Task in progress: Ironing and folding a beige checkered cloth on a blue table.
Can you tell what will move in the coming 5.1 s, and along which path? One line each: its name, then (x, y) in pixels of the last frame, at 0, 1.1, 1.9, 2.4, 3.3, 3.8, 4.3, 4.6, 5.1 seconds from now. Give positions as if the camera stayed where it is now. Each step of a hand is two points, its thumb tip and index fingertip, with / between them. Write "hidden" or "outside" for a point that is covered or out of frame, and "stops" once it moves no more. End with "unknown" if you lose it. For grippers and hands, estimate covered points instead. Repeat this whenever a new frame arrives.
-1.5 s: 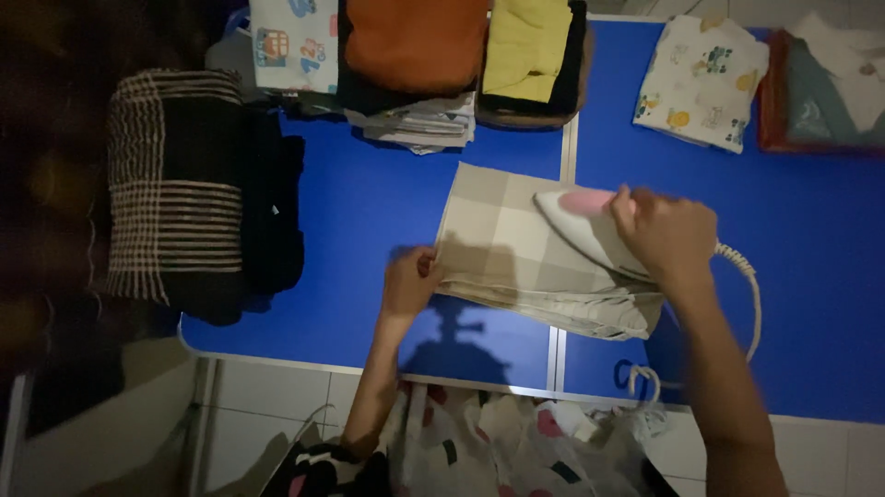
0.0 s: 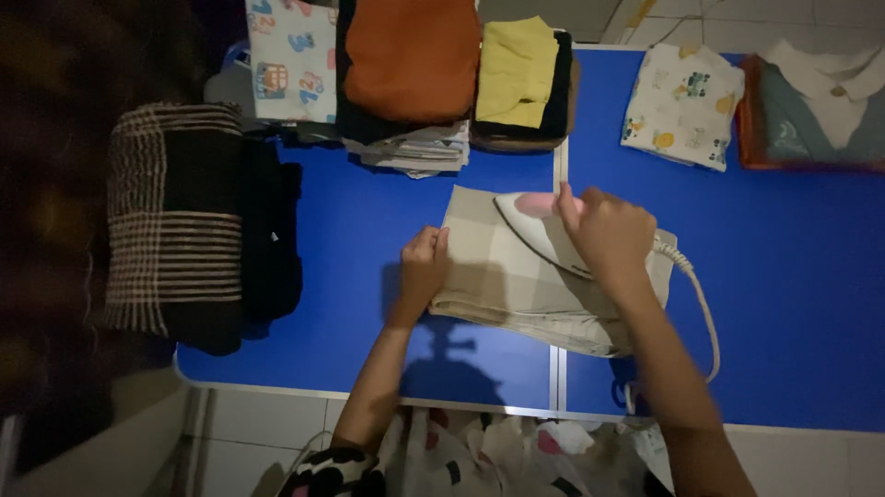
white and pink electric iron: (575, 236) (535, 241) (523, 213) (518, 206) (600, 267) (553, 270) (517, 276) (586, 279) (603, 239)
left hand: (446, 232)/(441, 241) (441, 231)/(437, 240) (441, 233)/(437, 235) (443, 229)/(437, 242) (442, 232)/(436, 240) (438, 225)/(432, 236) (433, 217)/(425, 223) stops
right hand: (559, 190)/(588, 213) (509, 226)/(538, 227) (497, 179)/(521, 196) (484, 165)/(523, 180) (589, 240)/(618, 249) (526, 258)/(559, 256) (489, 266)/(520, 263) (568, 276)/(591, 270) (600, 190)/(618, 208)

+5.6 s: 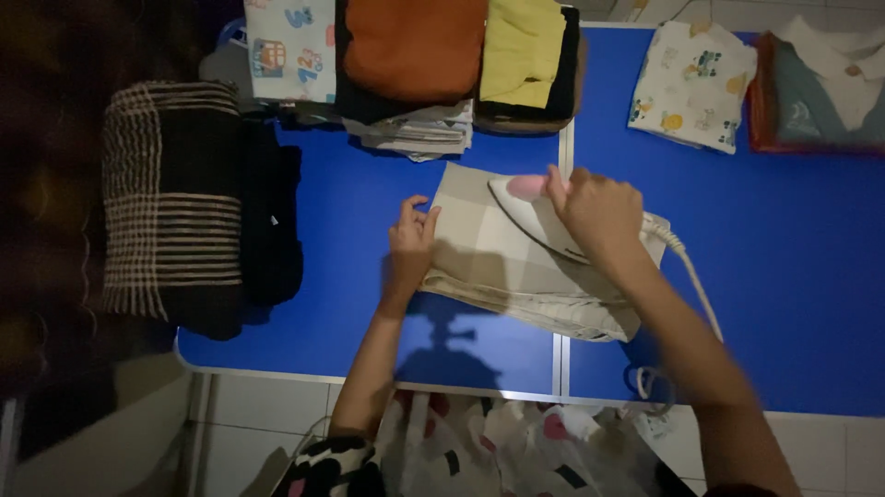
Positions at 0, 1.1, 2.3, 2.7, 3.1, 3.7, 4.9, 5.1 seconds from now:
beige checkered cloth: (542, 255) (542, 255) (542, 255) (542, 255) (542, 255) (552, 257) (528, 241) (528, 241)
white and pink electric iron: (564, 218) (559, 260) (590, 211) (742, 242) (748, 268) stops
left hand: (438, 210)/(427, 201) (435, 214)/(422, 201) (435, 215)/(424, 202) (435, 214)/(424, 201) (435, 214)/(425, 202) (440, 215)/(425, 204) (434, 285)/(420, 270) (442, 284)/(425, 267)
right hand: (544, 178)/(576, 195) (523, 241)/(565, 225) (561, 187)/(600, 185) (728, 204)/(770, 234) (740, 228)/(771, 259) (734, 228)/(770, 271) (551, 312)/(541, 281) (506, 358)/(497, 298)

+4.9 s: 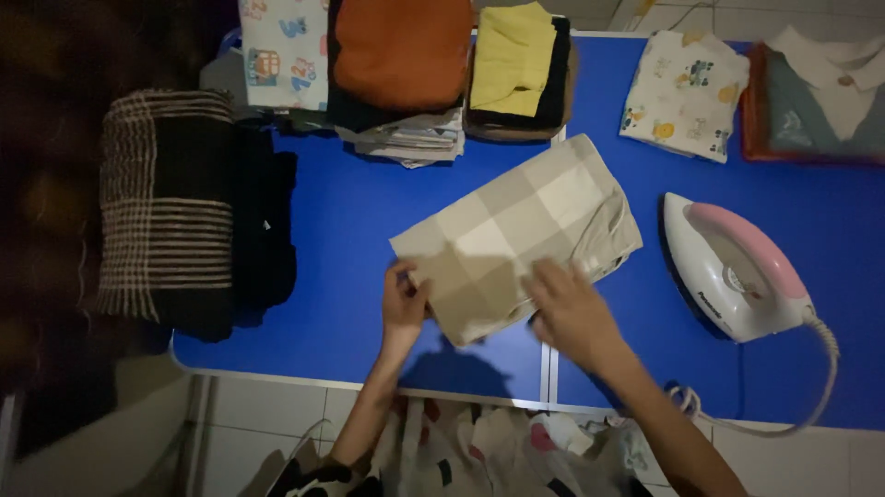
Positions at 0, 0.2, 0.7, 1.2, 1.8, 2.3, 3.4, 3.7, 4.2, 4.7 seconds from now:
beige checkered cloth: (519, 239) (517, 239) (532, 248) (544, 266) (566, 250) (573, 235) (568, 230) stops
left hand: (428, 283)/(414, 268) (435, 281)/(418, 265) (451, 316)/(434, 295) (473, 280)/(488, 278) (505, 225)/(499, 231) (505, 200)/(502, 203) (582, 275)/(591, 227) (500, 189)/(468, 150) (513, 202)/(488, 162) (523, 210)/(522, 169)
right hand: (541, 310)/(531, 280) (496, 355)/(487, 296) (539, 320)/(539, 288) (568, 341)/(555, 322) (608, 270)/(605, 260) (633, 235)/(648, 233) (605, 225)/(619, 192) (608, 226)/(615, 196) (605, 227)/(615, 195) (599, 227)/(613, 196)

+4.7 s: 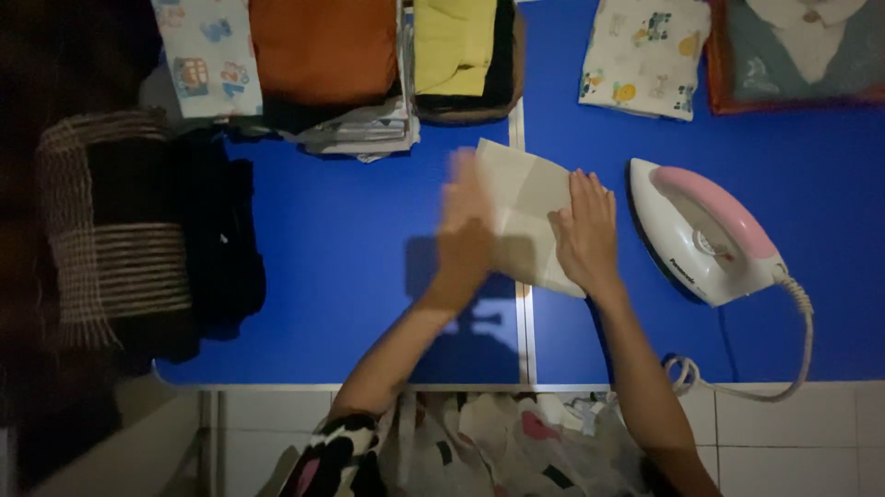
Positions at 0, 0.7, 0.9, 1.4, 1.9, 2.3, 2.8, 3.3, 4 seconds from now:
beige checkered cloth: (531, 217) (531, 217) (531, 217) (531, 217) (513, 227) (492, 225) (494, 237) stops
white and pink electric iron: (701, 232) (701, 232) (701, 232) (701, 232) (701, 232) (684, 226) (628, 190) (508, 249) (497, 245)
left hand: (480, 202)/(472, 161) (491, 214)/(476, 169) (542, 262)/(540, 207) (522, 166)/(520, 144) (519, 183)/(497, 167) (448, 201)/(430, 203) (407, 185)/(380, 173) (442, 176)/(430, 181) (440, 178)/(427, 179)
right hand: (563, 210)/(575, 176) (561, 208)/(575, 176) (563, 210)/(575, 176) (560, 207)/(576, 172) (652, 219)/(701, 194) (676, 200)/(717, 196) (644, 186)/(670, 140) (511, 243)/(509, 194) (486, 224)/(487, 185)

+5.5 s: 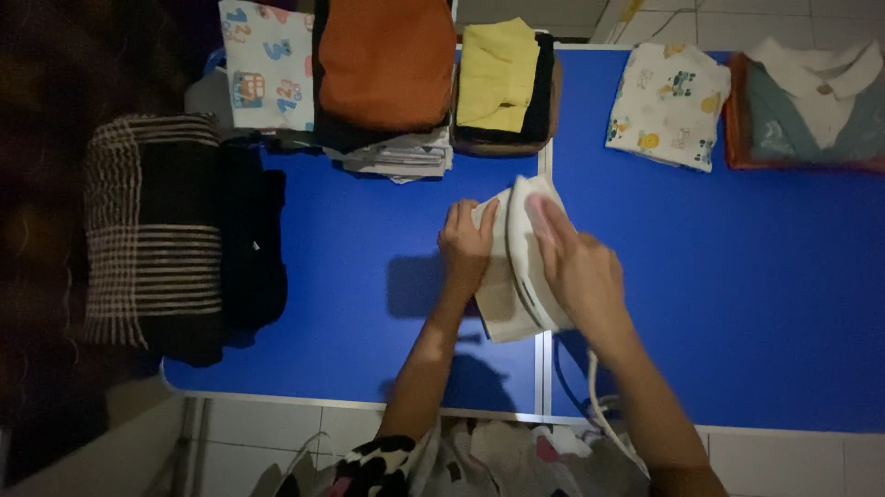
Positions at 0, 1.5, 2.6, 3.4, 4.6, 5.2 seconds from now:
beige checkered cloth: (524, 260) (539, 265) stops
white and pink electric iron: (549, 255) (629, 284) (564, 290) (585, 258) (608, 328) (609, 268)
left hand: (493, 204)/(477, 205) (489, 294)/(467, 281) (503, 242)/(495, 213) (504, 242)/(493, 214) (501, 243)/(488, 213) (515, 245)/(489, 212)
right hand: (541, 240)/(548, 202) (630, 256)/(643, 219) (549, 265)/(557, 227) (576, 205)/(585, 188) (600, 303)/(606, 267) (610, 223)/(620, 198)

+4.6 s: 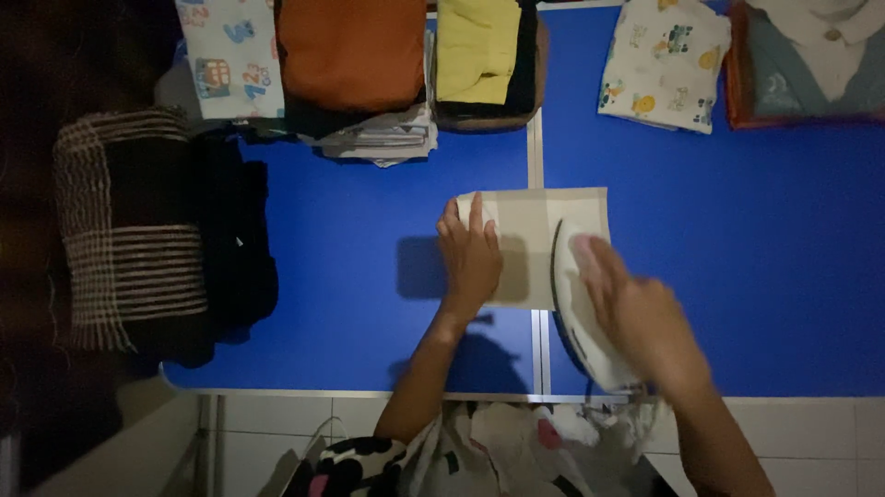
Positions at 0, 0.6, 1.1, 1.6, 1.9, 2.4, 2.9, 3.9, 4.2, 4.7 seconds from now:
beige checkered cloth: (532, 248) (532, 248) (532, 248) (531, 252) (496, 212) (501, 259) stops
white and pink electric iron: (600, 305) (600, 244) (629, 268) (663, 293) (653, 278) (597, 266) (547, 263) (571, 307) (534, 251) (573, 298)
left hand: (491, 224)/(476, 194) (505, 225)/(477, 193) (509, 216)/(477, 182) (540, 202)/(530, 191) (453, 174)/(438, 171) (460, 267)/(443, 252) (498, 256)/(474, 228) (491, 253)/(469, 225) stops
right hand: (591, 280)/(597, 243) (598, 197)/(609, 171) (628, 223)/(642, 195) (668, 254)/(681, 217) (658, 253)/(700, 198) (599, 263)/(601, 211) (540, 239)/(539, 199) (559, 294)/(557, 248) (512, 228)/(512, 190) (558, 286)/(556, 240)

